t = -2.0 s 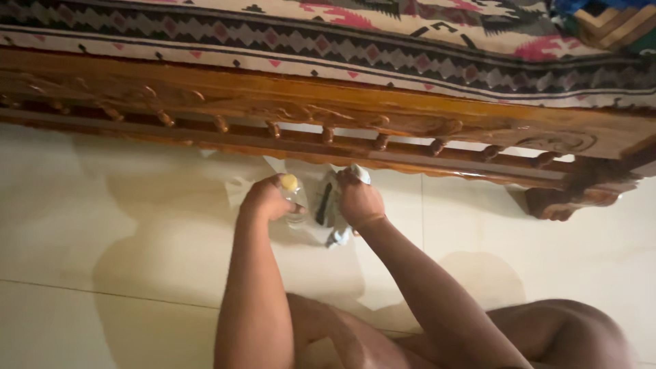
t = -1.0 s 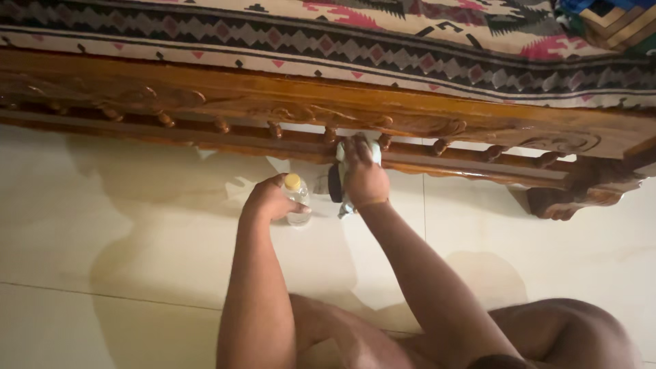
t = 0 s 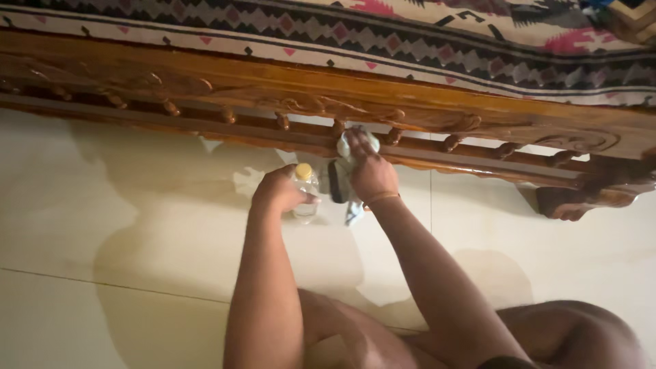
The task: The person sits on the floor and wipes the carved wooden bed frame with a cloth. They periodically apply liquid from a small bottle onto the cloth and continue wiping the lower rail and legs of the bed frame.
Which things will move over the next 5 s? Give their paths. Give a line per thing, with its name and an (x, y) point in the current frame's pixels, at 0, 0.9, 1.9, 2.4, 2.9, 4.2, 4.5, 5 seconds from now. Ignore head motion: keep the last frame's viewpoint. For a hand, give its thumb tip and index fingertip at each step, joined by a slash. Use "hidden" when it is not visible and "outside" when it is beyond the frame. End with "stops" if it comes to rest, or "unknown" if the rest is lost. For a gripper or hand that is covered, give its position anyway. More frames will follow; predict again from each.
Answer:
clear plastic bottle with yellow cap: (304, 192) (306, 193) (307, 190) (307, 189) (309, 189) (419, 200) (425, 191) (423, 192)
pale checked cloth with dark band: (346, 174) (402, 180) (454, 178) (477, 176) (450, 180) (495, 190) (508, 185) (506, 182)
left hand: (316, 205)/(298, 167) (316, 202)/(299, 169) (320, 198)/(301, 168) (321, 198)/(304, 173) (322, 197)/(305, 169) (440, 213)/(418, 187) (444, 197)/(416, 175) (443, 199)/(414, 179)
right hand: (363, 167)/(356, 133) (414, 160)/(411, 135) (463, 164)/(460, 142) (489, 167)/(490, 146) (469, 168)/(469, 148) (509, 183)/(511, 159) (518, 180)/(527, 152) (512, 181)/(513, 156)

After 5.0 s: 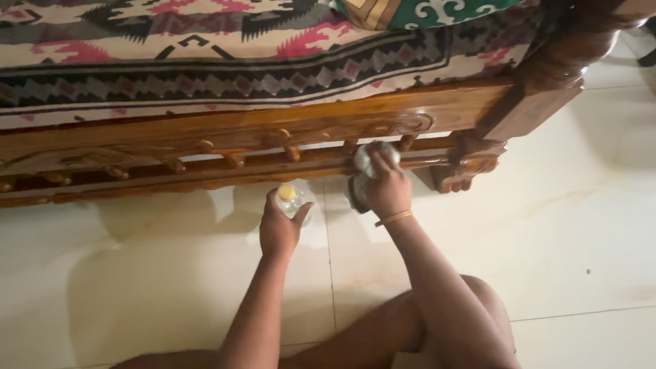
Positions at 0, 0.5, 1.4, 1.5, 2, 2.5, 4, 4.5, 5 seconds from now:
pale checked cloth with dark band: (366, 175) (429, 171) (420, 178) (423, 174) (413, 174) (402, 183) (407, 179) (402, 184) (409, 195)
right hand: (373, 173)/(366, 148) (446, 161)/(448, 143) (446, 154)/(453, 134) (434, 159)/(446, 139) (420, 165)/(429, 148) (420, 163)/(420, 143) (412, 165)/(422, 146) (416, 165)/(418, 148) (455, 168)/(443, 144)

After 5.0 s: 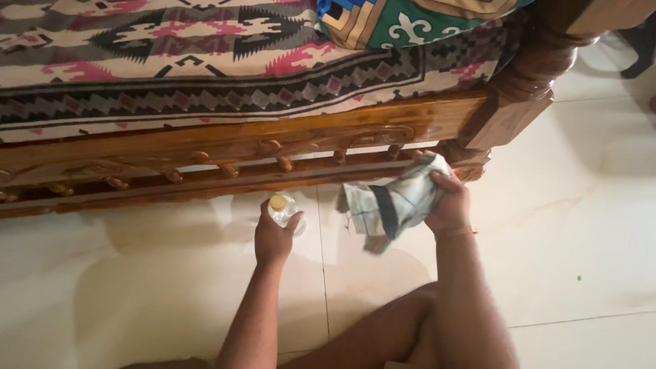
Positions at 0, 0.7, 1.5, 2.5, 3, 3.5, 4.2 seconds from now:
pale checked cloth with dark band: (395, 202) (410, 208) (410, 189) (394, 202) (373, 199) (381, 196) (385, 198)
right hand: (437, 175)/(426, 153) (439, 174)/(428, 161) (426, 164)/(428, 147) (412, 173)/(423, 168) (374, 188)/(378, 172) (388, 188)/(394, 174) (405, 177)/(407, 166)

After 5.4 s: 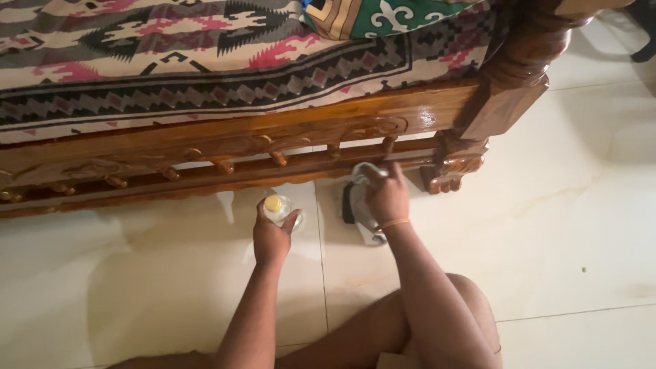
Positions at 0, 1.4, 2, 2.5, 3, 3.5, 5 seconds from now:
pale checked cloth with dark band: (361, 200) (379, 195) (380, 196) (385, 194) (387, 194) (391, 197) (376, 201)
right hand: (373, 180)/(362, 167) (403, 173)/(407, 161) (403, 175)/(410, 161) (403, 174)/(409, 159) (405, 173)/(410, 161) (408, 176)/(420, 160) (389, 183)/(389, 167)

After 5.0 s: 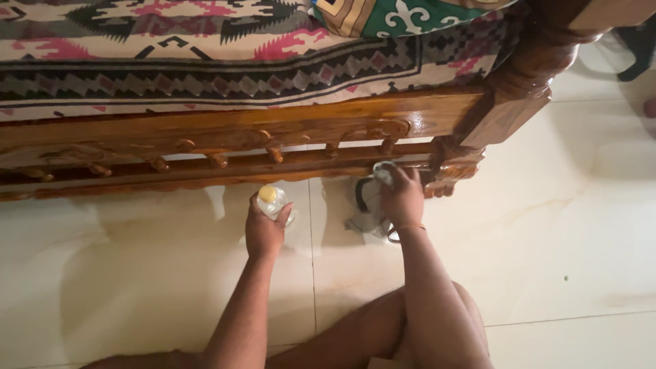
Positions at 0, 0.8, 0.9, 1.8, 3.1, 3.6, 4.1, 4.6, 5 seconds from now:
clear plastic bottle with yellow cap: (274, 203) (272, 202) (272, 201) (274, 202) (259, 230) (258, 243) (255, 248) stops
pale checked cloth with dark band: (372, 200) (374, 198) (374, 200) (351, 207) (332, 248) (313, 248) stops
left hand: (293, 206)/(264, 192) (291, 205)/(262, 189) (290, 204)/(263, 190) (291, 208)/(262, 184) (272, 235)/(249, 209) (262, 244)/(264, 228) (266, 244)/(268, 229) (265, 247)/(270, 228) (263, 249)/(269, 228)
right hand: (385, 182)/(386, 166) (388, 184)/(398, 162) (388, 179)/(396, 159) (351, 199)/(342, 184) (342, 218)/(338, 207) (326, 224)/(317, 210) stops

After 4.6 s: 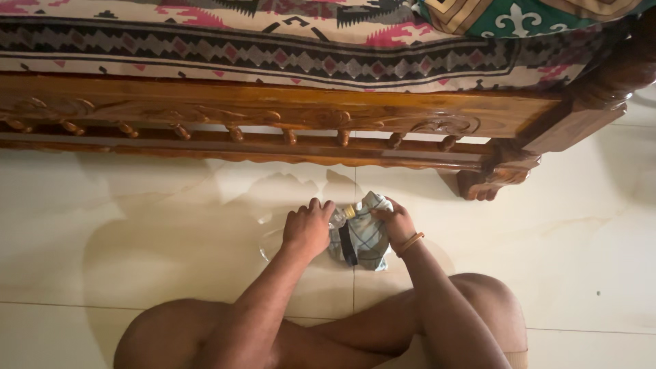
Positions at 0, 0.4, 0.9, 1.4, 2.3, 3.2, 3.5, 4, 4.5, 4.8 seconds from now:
clear plastic bottle with yellow cap: (310, 229) (308, 229) (316, 209) (307, 199) (295, 208) stops
pale checked cloth with dark band: (364, 233) (363, 233) (369, 227) (380, 185) (371, 185) (361, 188) (357, 192) (407, 184) (385, 189) (417, 190)
left hand: (320, 227)/(326, 210) (318, 228)/(325, 210) (332, 211)/(313, 185) (317, 206)/(299, 179) (303, 216)/(295, 185) (303, 222)/(291, 187) (301, 223)/(291, 188) (302, 220)/(292, 187) (305, 220)/(292, 189) (307, 221)/(294, 190)
right hand: (374, 211)/(369, 199) (374, 210)/(369, 201) (386, 205)/(382, 191) (390, 170)/(394, 151) (353, 170)/(353, 144) (367, 172)/(361, 144) (375, 159)/(370, 136) (428, 162)/(423, 148) (409, 175)/(401, 151) (417, 182)/(407, 163)

